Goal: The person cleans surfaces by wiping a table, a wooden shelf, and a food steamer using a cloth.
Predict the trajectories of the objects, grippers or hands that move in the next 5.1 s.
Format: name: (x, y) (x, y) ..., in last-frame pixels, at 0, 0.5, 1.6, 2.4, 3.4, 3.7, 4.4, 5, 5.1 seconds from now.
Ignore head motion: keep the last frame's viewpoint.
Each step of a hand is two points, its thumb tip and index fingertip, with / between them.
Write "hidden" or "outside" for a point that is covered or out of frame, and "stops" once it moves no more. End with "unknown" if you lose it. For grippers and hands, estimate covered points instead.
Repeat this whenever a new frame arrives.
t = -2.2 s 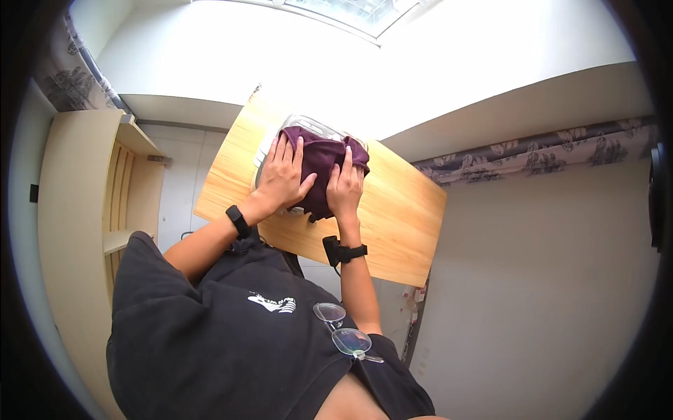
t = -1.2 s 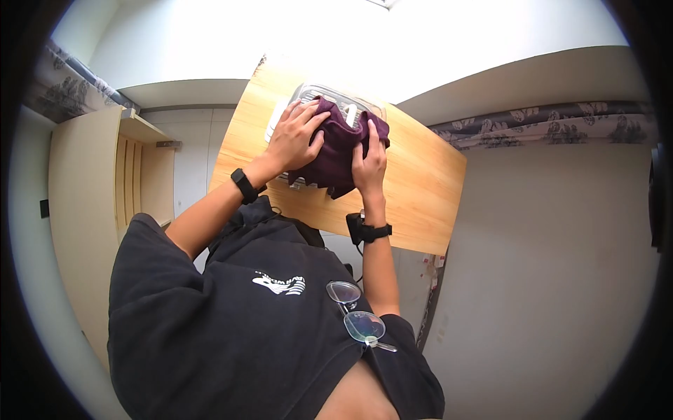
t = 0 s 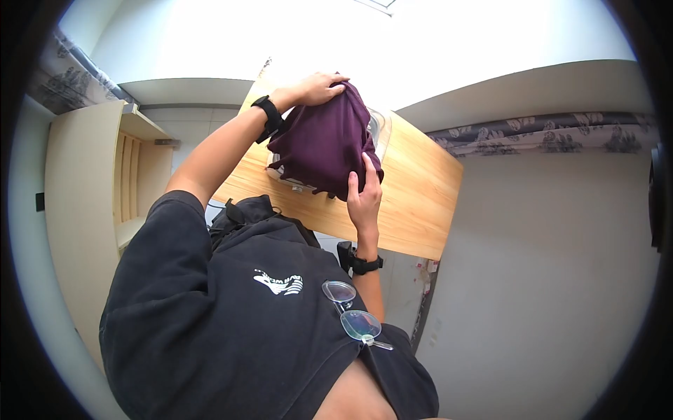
purple cloth: (326, 141) (341, 152) (349, 151) (344, 154) (343, 162) (352, 170) (340, 160) (352, 162) (353, 165)
left hand: (341, 89)/(348, 77) (329, 137)/(336, 112) (320, 153)/(331, 136) (322, 151)/(332, 133) (356, 138)/(357, 107) (360, 152)/(363, 117) (353, 129)/(360, 110) (295, 179)/(317, 155) (291, 180)/(313, 157)
right hand: (354, 173)/(365, 154) (363, 152)/(372, 133) (372, 116)/(375, 100) (357, 173)/(364, 152) (369, 166)/(375, 150) (372, 167)/(380, 151) (367, 162)/(372, 146) (374, 174)/(380, 158) (373, 173)/(380, 158)

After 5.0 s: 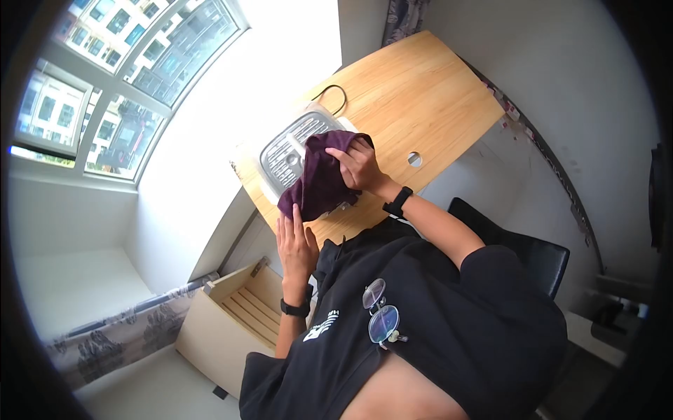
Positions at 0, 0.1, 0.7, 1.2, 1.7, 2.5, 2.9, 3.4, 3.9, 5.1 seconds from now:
purple cloth: (320, 176) (323, 177) (396, 171) (492, 152) (478, 111) (455, 116) (453, 112) (451, 118) (452, 119) (416, 181)
left hand: (307, 230)/(295, 205) (306, 234)/(295, 209) (343, 243)/(354, 226) (432, 213)/(445, 196) (458, 136)/(457, 116) (452, 130)/(444, 117) (454, 127)/(445, 116) (455, 128)/(444, 118) (455, 128)/(445, 117) (410, 202)/(403, 187)
right hand: (344, 160)/(330, 148) (342, 161)/(331, 147) (435, 133)/(433, 132) (529, 135)/(524, 131) (487, 108)/(492, 96) (459, 113)/(460, 100) (458, 111)/(458, 99) (457, 113)/(455, 103) (455, 112)/(454, 102) (430, 188)/(420, 167)

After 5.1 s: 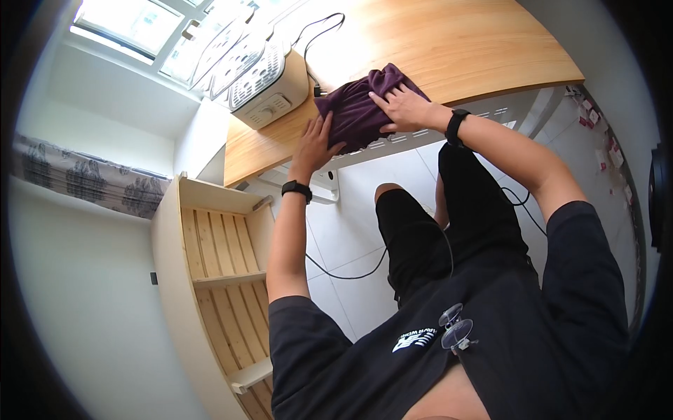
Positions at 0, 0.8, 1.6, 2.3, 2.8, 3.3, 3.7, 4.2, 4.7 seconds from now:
purple cloth: (357, 111) (394, 84) (524, 63) (530, 72) (529, 71) (535, 68) (537, 64) (535, 68) (538, 74)
left hand: (345, 143)/(330, 111) (386, 123)/(386, 92) (518, 81)/(518, 58) (519, 72)/(523, 56) (528, 74)/(519, 58) (526, 62)/(515, 46) (528, 60)/(518, 45) (532, 69)/(525, 54) (534, 79)/(526, 61)
right hand: (383, 132)/(374, 94) (412, 110)/(397, 91) (540, 86)/(537, 50) (554, 99)/(547, 74) (530, 59)/(534, 52) (535, 50)/(534, 38) (537, 46)/(537, 37) (542, 61)/(542, 51) (541, 56)/(542, 45)

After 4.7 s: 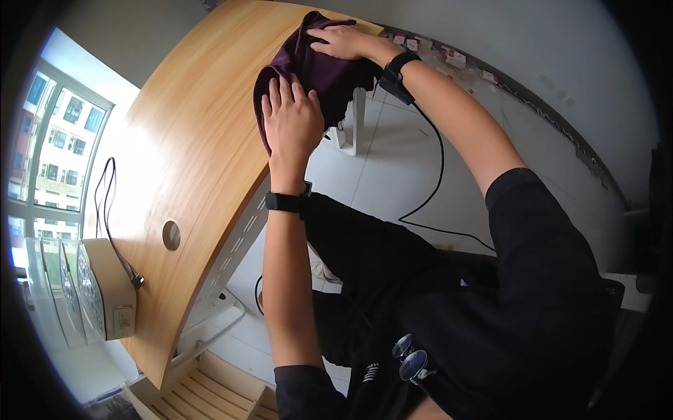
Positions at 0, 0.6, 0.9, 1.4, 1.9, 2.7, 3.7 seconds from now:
purple cloth: (319, 76) (323, 57) (324, 49) (322, 52) (266, 109) (232, 177) (226, 175)
left hand: (312, 93)/(291, 76) (329, 54)/(301, 46) (328, 50)/(305, 42) (326, 68)/(304, 54) (243, 121)/(225, 115) (219, 200)/(196, 203) (202, 180)/(176, 176)
right hand: (312, 48)/(310, 32) (307, 32)/(306, 19) (319, 23)/(325, 18) (327, 44)/(326, 29) (259, 85)/(255, 67) (221, 138)/(211, 119) (219, 149)/(213, 118)

